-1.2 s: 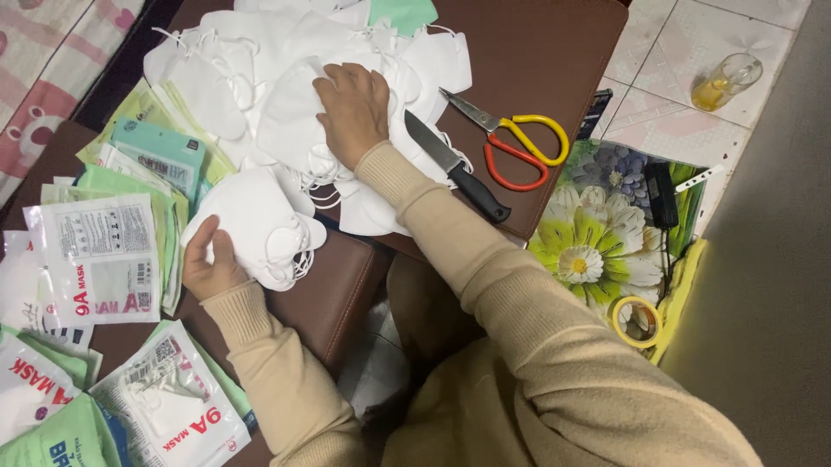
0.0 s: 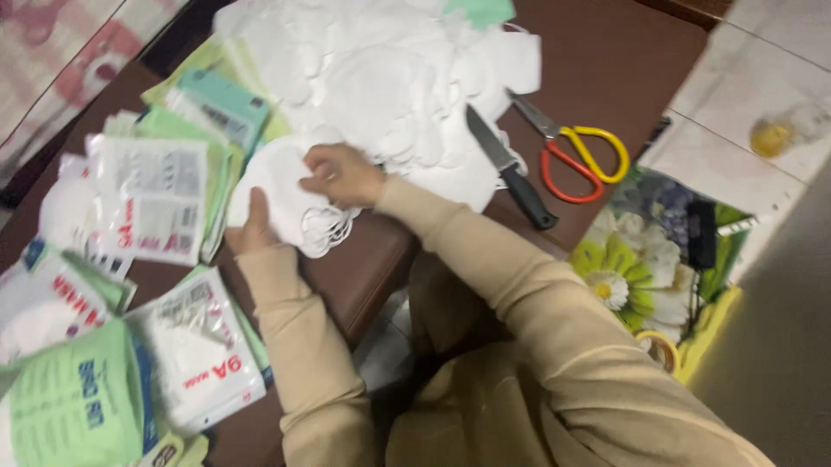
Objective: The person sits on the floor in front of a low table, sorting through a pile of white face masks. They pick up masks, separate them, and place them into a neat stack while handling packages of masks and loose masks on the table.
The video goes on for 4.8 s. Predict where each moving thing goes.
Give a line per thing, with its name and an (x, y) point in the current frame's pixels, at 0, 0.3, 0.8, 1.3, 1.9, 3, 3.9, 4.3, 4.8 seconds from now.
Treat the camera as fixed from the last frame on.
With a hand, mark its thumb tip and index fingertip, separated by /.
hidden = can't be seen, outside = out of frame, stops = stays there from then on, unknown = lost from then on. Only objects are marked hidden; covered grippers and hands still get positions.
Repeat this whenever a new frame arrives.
white face mask: (377, 97) (361, 100) (302, 177) (294, 173) hidden hidden hidden hidden hidden
white face mask: hidden hidden (359, 93) (359, 93) (363, 108) (358, 111) (289, 182) hidden hidden
left hand: (263, 166)/(239, 186) (256, 196)/(194, 186) (258, 191)/(235, 177) (228, 190)/(247, 175) (266, 194)/(215, 179) (272, 194)/(232, 179) (264, 194)/(211, 186) (241, 201)/(257, 189) (285, 192)/(270, 186)
right hand: (301, 183)/(305, 172) (366, 101)/(372, 62) (310, 161)/(314, 114) (313, 129)/(325, 122) (389, 105)/(389, 84) (373, 110)/(381, 60) (322, 169)/(293, 127) (306, 192)/(297, 169) (313, 213)/(303, 177)

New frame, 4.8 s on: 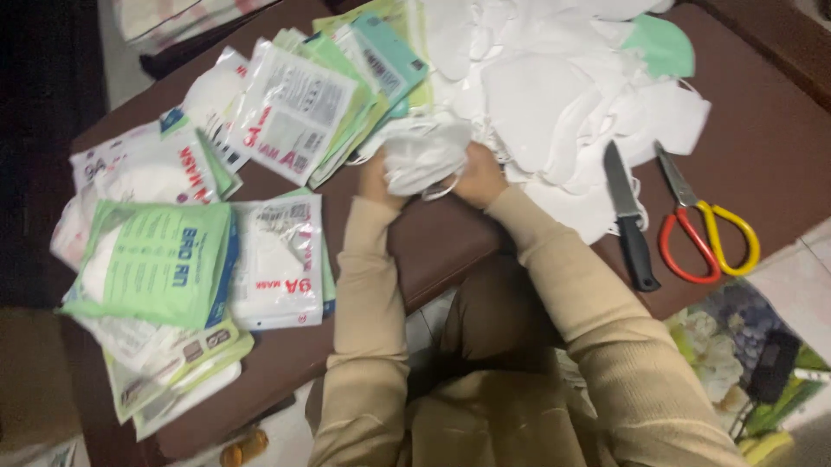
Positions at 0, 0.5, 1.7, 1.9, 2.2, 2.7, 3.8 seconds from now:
stack of white face masks: (423, 156) (433, 153) (397, 139) (396, 139) (400, 139) stops
left hand: (423, 151)/(409, 139) (441, 183)/(397, 122) (384, 126)/(399, 123) stops
right hand: (434, 180)/(441, 144) (442, 178)/(442, 153) (439, 153)/(442, 131) (437, 158)/(442, 128) (441, 155)/(449, 113) (446, 147)/(448, 132) (444, 144)/(441, 131)

